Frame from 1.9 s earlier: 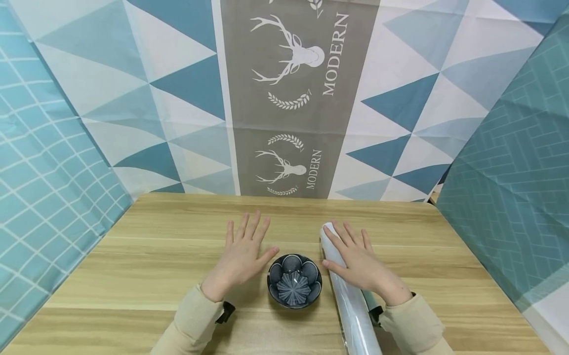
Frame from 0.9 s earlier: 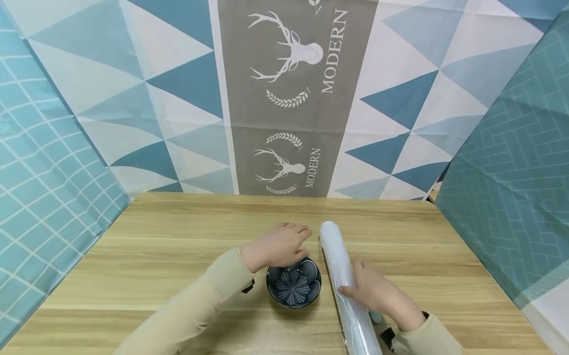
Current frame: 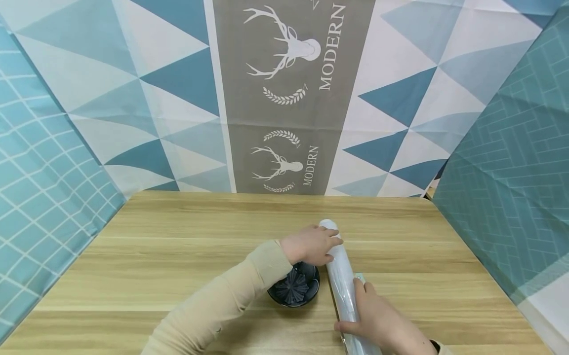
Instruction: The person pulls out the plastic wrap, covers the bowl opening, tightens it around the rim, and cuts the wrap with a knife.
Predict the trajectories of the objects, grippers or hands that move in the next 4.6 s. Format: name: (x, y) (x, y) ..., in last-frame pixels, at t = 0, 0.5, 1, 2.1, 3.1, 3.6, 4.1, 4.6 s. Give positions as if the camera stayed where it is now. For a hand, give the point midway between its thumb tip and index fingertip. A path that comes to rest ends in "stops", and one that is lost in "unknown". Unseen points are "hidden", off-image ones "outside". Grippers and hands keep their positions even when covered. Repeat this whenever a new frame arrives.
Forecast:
roll of plastic wrap: (345, 291) (344, 290) (343, 289) (327, 269) (307, 245) (298, 240) (292, 238) (287, 239)
left hand: (334, 252) (334, 254) (332, 252) (302, 235) (274, 227) (265, 229) (261, 231) (254, 237)
right hand: (343, 304) (344, 309) (343, 306) (328, 276) (321, 253) (316, 249) (314, 243) (310, 239)

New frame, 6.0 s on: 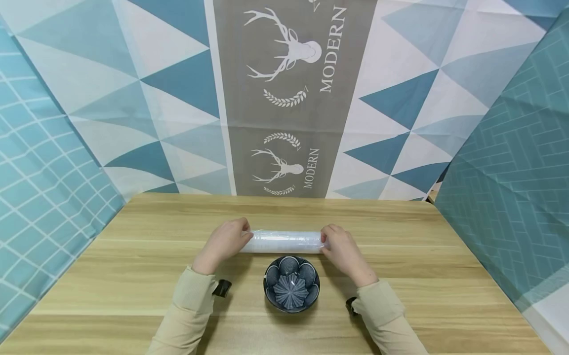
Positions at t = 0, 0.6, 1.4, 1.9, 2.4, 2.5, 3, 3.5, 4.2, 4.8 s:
left hand: (245, 234) (242, 231) (239, 227) (237, 225) (236, 226) (236, 226) (234, 227) (233, 227) (233, 229) (230, 234)
right hand: (317, 249) (319, 240) (321, 232) (320, 233) (321, 232) (322, 232) (324, 231) (326, 232) (331, 233) (336, 237)

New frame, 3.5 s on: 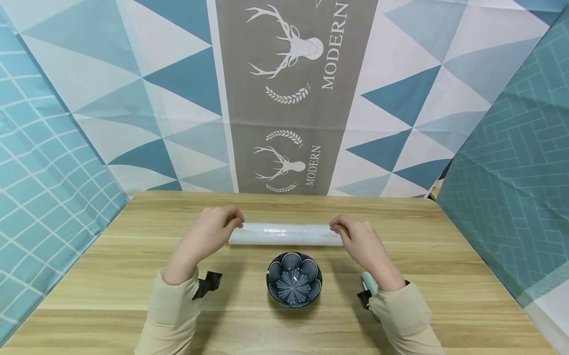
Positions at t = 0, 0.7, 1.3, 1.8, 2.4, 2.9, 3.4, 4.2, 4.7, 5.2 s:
left hand: (236, 223) (235, 225) (233, 230) (231, 235) (230, 256) (230, 287) (227, 317) (230, 334) (227, 331) (236, 316)
right hand: (328, 228) (333, 230) (338, 233) (345, 235) (350, 261) (352, 281) (355, 302) (352, 324) (349, 323) (345, 311)

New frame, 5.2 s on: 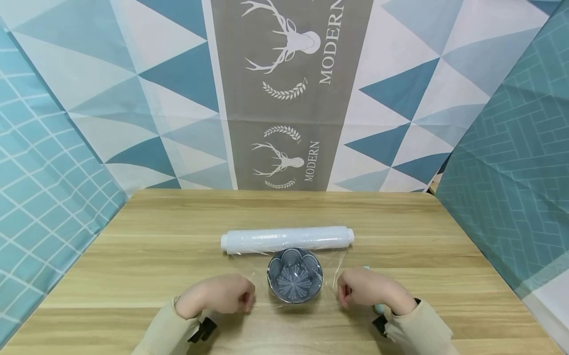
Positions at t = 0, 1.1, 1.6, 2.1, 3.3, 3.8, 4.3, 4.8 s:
left hand: (235, 312) (254, 273) (255, 269) (253, 273) (258, 276) (268, 280) (276, 277) (276, 279)
right hand: (344, 306) (322, 268) (322, 266) (324, 281) (321, 272) (325, 248) (306, 232) (304, 235)

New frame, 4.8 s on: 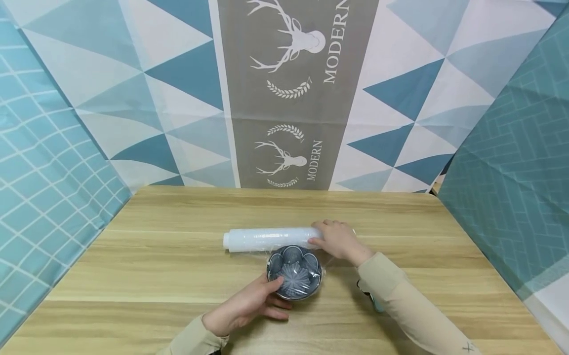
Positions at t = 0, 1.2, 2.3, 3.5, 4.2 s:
roll of plastic wrap: (289, 238) (309, 244) (327, 259) (330, 281) (330, 283)
dark blue patterned bowl: (294, 273) (288, 273) (283, 269) (277, 268) (276, 270)
left hand: (278, 276) (267, 275) (260, 264) (254, 253) (256, 252)
right hand: (306, 234) (321, 251) (331, 275) (329, 298) (334, 293)

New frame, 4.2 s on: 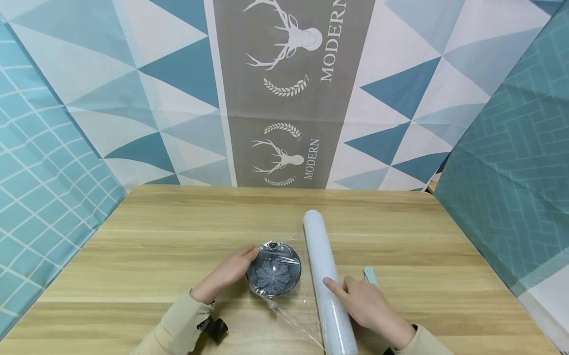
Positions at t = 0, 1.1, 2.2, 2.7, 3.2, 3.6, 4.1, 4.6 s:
mint green folding knife: (371, 277) (367, 276) (308, 217) (306, 218) (304, 220) (306, 219) stops
left hand: (253, 251) (250, 230) (293, 232) (292, 230) (288, 233) (281, 232) (276, 225) (270, 217)
right hand: (331, 292) (360, 271) (302, 213) (299, 215) (294, 217) (296, 218) (299, 217) (300, 224)

